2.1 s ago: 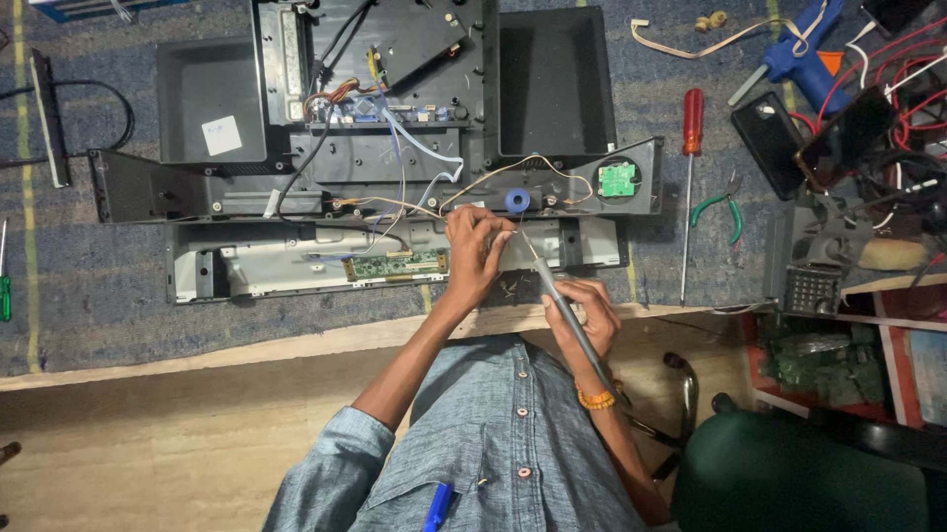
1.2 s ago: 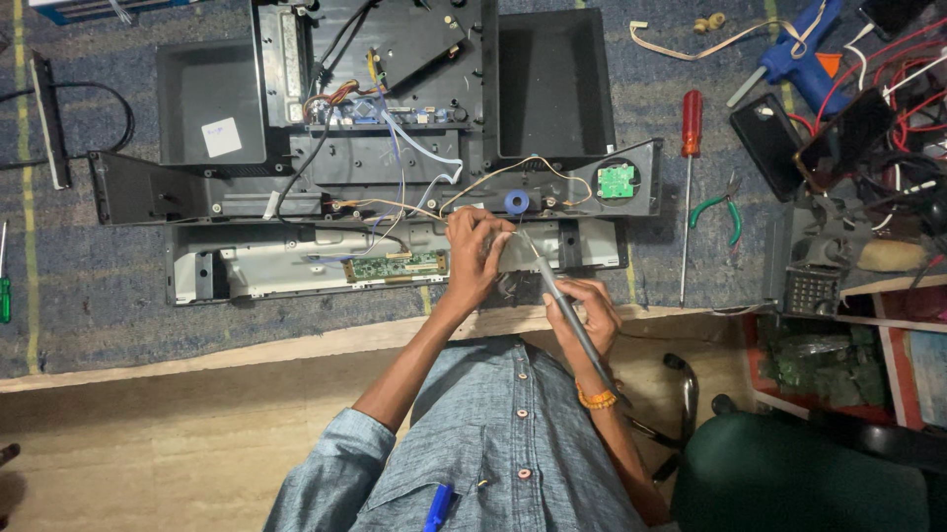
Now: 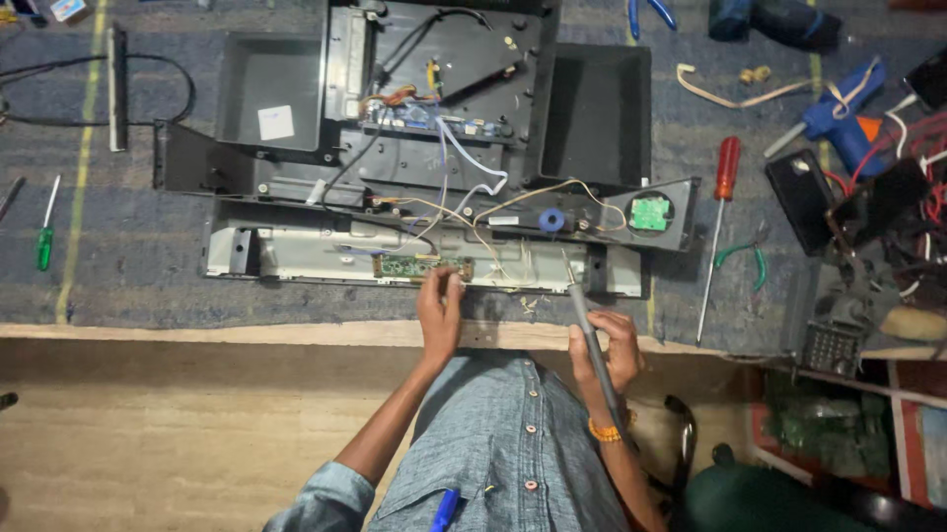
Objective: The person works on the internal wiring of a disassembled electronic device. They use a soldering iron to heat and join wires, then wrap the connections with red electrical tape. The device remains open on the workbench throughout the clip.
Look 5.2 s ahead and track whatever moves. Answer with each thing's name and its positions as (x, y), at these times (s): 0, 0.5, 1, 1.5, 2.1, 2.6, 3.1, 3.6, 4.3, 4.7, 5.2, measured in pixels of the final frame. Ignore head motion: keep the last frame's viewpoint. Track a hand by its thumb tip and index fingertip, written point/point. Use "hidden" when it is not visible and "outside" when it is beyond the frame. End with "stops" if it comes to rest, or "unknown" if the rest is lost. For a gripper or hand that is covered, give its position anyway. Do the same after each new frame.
grey soldering iron: (589, 331) (555, 302) (575, 229) (575, 255) (582, 256) (591, 255) (592, 266) (579, 263) (597, 269) stops
bunch of thin cream wires: (491, 259) (501, 261) (525, 215) (527, 234) (535, 239) (537, 242) (544, 244) (547, 252) stops
left hand: (458, 274)/(458, 269) (500, 276)/(498, 266) (522, 227)/(522, 198) (519, 220)/(524, 207) (536, 258)/(530, 232) (534, 253)/(531, 242) (543, 258)/(538, 246) (548, 269)/(544, 258) stops
right hand: (576, 327)/(595, 317) (522, 299)/(541, 282) (539, 224)/(560, 205) (543, 244)/(564, 236) (554, 245)/(570, 234) (562, 247)/(577, 235) (563, 262)/(578, 249) (564, 259)/(572, 249) (564, 270)/(583, 256) (561, 272)/(582, 258) (564, 262)/(582, 262)

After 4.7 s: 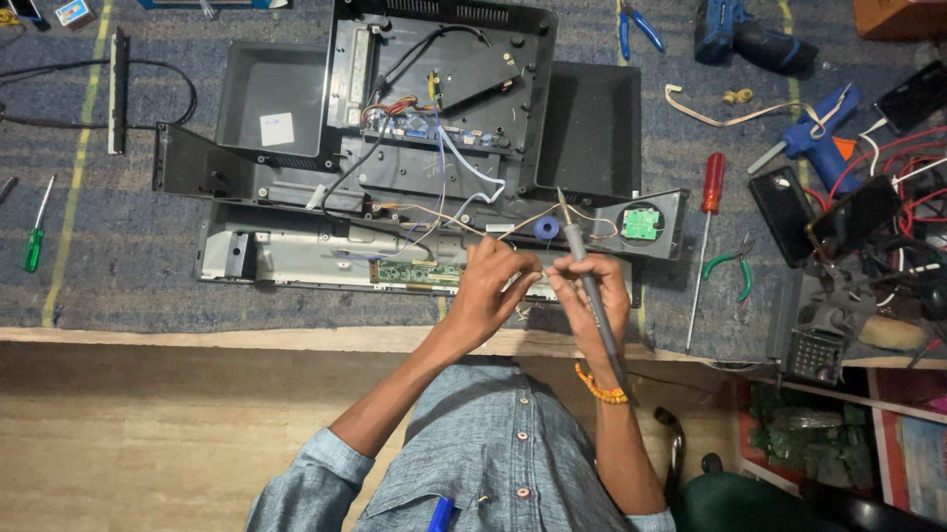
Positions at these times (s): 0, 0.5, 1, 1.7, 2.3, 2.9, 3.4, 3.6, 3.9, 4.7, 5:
grey soldering iron: (587, 281) (583, 282) (585, 295) (603, 318) (578, 337) (571, 336) stops
bunch of thin cream wires: (539, 266) (545, 265) (546, 265) (509, 263) (522, 257) stops
left hand: (538, 279)/(534, 268) (539, 277)/(539, 267) (539, 281)/(542, 270) (516, 275)/(518, 269) (530, 265)/(530, 257) stops
right hand: (554, 282)/(574, 268) (557, 273)/(575, 272) (556, 283)/(578, 281) (582, 308)/(591, 302) (563, 323)/(577, 311) (556, 325)/(569, 312) stops

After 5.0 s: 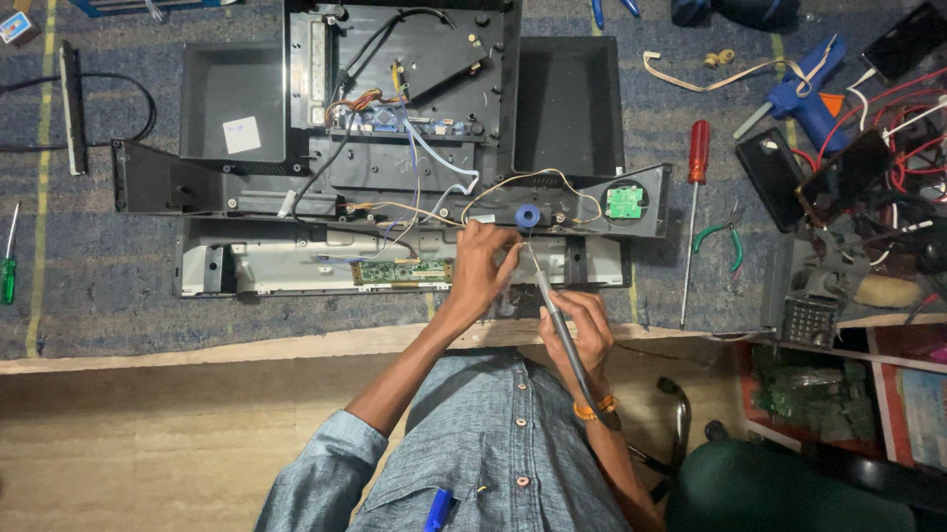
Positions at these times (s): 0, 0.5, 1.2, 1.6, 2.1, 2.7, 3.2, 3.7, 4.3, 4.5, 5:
grey soldering iron: (558, 319) (559, 319) (593, 314) (690, 336) (905, 325) (902, 290) (880, 292) (880, 292) (880, 292) hidden hidden
bunch of thin cream wires: (509, 242) (510, 243) (495, 241) (467, 267) (461, 267) (489, 264) (479, 265) (471, 270) (465, 220) (449, 187) (429, 174)
left hand: (519, 249)/(517, 239) (519, 248)/(516, 242) (506, 243)/(503, 237) (469, 270)/(466, 264) (461, 273)/(460, 268) (489, 259)/(492, 254) (461, 251)/(461, 249) (446, 257)/(450, 254) (362, 249)/(366, 237) (363, 207)/(365, 199) (396, 152)/(410, 156)
right hand: (545, 311)/(553, 295) (546, 311)/(555, 294) (577, 307)/(589, 294) (680, 329)/(692, 329) (875, 285)/(882, 294) (872, 263)/(877, 264) (844, 291)/(873, 300) (511, 279)/(500, 269) (470, 238)/(471, 237) (457, 187)/(456, 186) (460, 167)/(458, 165)

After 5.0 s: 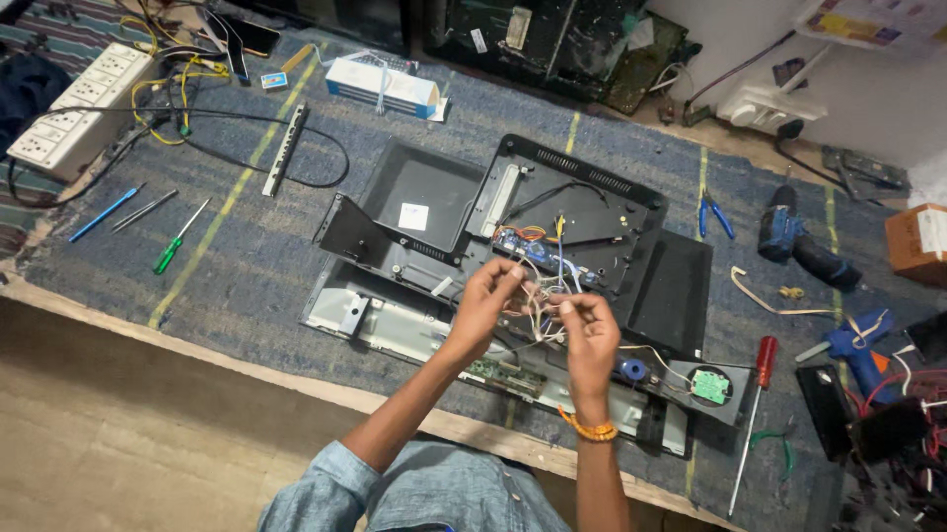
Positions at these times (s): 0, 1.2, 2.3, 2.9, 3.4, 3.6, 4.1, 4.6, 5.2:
bunch of thin cream wires: (536, 301) (549, 286) (612, 181) (628, 220) (606, 258) (573, 278) (569, 268) (554, 276) (543, 291)
left hand: (515, 274)/(523, 281) (537, 291)/(546, 283) (556, 119)/(559, 117) (583, 188)/(597, 176) (587, 237)/(597, 222) (565, 241)/(572, 226) (563, 247)/(547, 253) (542, 262)/(551, 262) (532, 273)/(536, 272)
right hand: (565, 306)/(563, 303) (542, 312)/(544, 291) (620, 222)/(636, 182) (649, 220)/(618, 228) (623, 240)/(598, 234) (585, 261)/(584, 257) (586, 267)/(567, 271) (582, 262)/(562, 269) (561, 283)/(555, 276)

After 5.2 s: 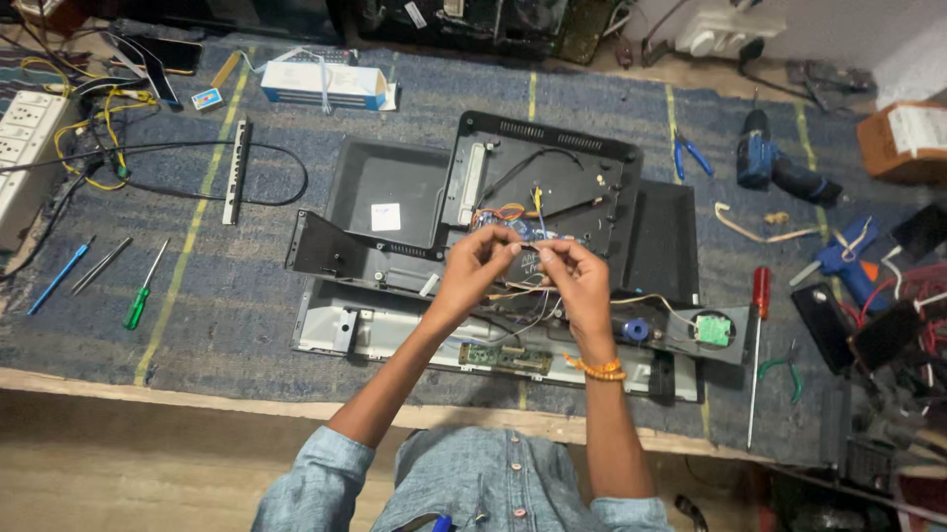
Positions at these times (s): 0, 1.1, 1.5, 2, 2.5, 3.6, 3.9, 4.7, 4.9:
bunch of thin cream wires: (530, 263) (534, 264) (526, 275) (530, 289) (538, 303) (549, 299) (547, 292) (535, 291) (540, 292)
left hand: (515, 248)/(518, 246) (515, 258)/(514, 251) (516, 264)/(514, 261) (517, 282)/(514, 283) (521, 307)/(520, 315) (523, 279)/(527, 280) stops
right hand: (546, 252)/(539, 246) (548, 246)/(552, 245) (540, 259)/(543, 254) (542, 282)/(544, 270) (541, 290)/(549, 275) (577, 289)/(577, 278) (576, 286)/(577, 273) (548, 287)/(549, 274) (561, 286)/(564, 276)

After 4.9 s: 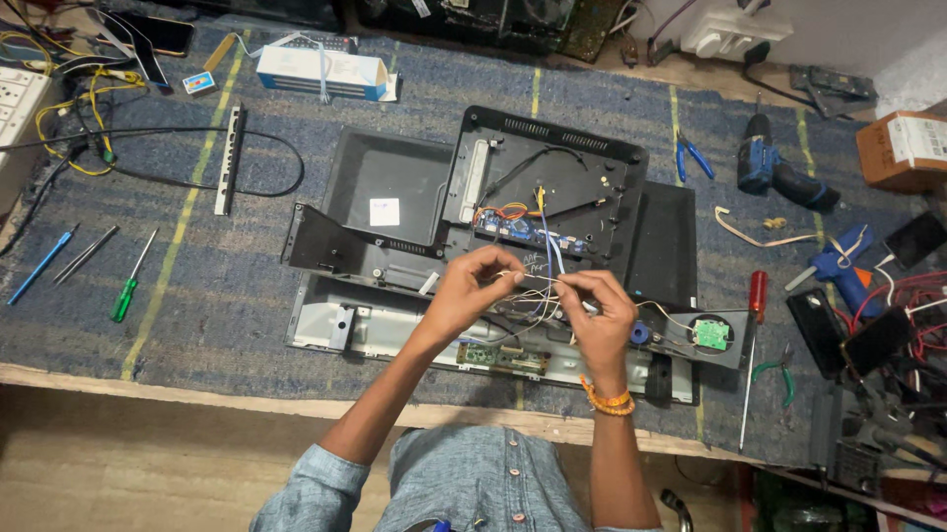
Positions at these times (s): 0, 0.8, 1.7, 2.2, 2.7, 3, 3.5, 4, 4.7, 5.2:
bunch of thin cream wires: (539, 291) (544, 286) (559, 274) (557, 269) (529, 187) (540, 230) (523, 295) (542, 281) (512, 296) (540, 303)
red electrical tape roll: hidden hidden hidden hidden hidden (204, 304) hidden hidden (455, 302) (495, 307)
left hand: (520, 277)/(520, 276) (522, 273)/(521, 269) (531, 256)/(530, 254) (513, 251)/(512, 250) (463, 172)/(465, 172) (508, 244)/(507, 243) (472, 254)/(468, 244) (331, 200)/(333, 176) (470, 265)/(487, 268) (493, 274)/(519, 275)
right hand: (560, 286)/(563, 276) (563, 286)/(572, 269) (579, 277)/(593, 258) (655, 283)/(625, 252) (612, 242)/(612, 228) (563, 223)/(561, 210) (535, 290)/(534, 278) (543, 276)/(541, 267) (515, 288)/(513, 272) (504, 320)/(528, 279)

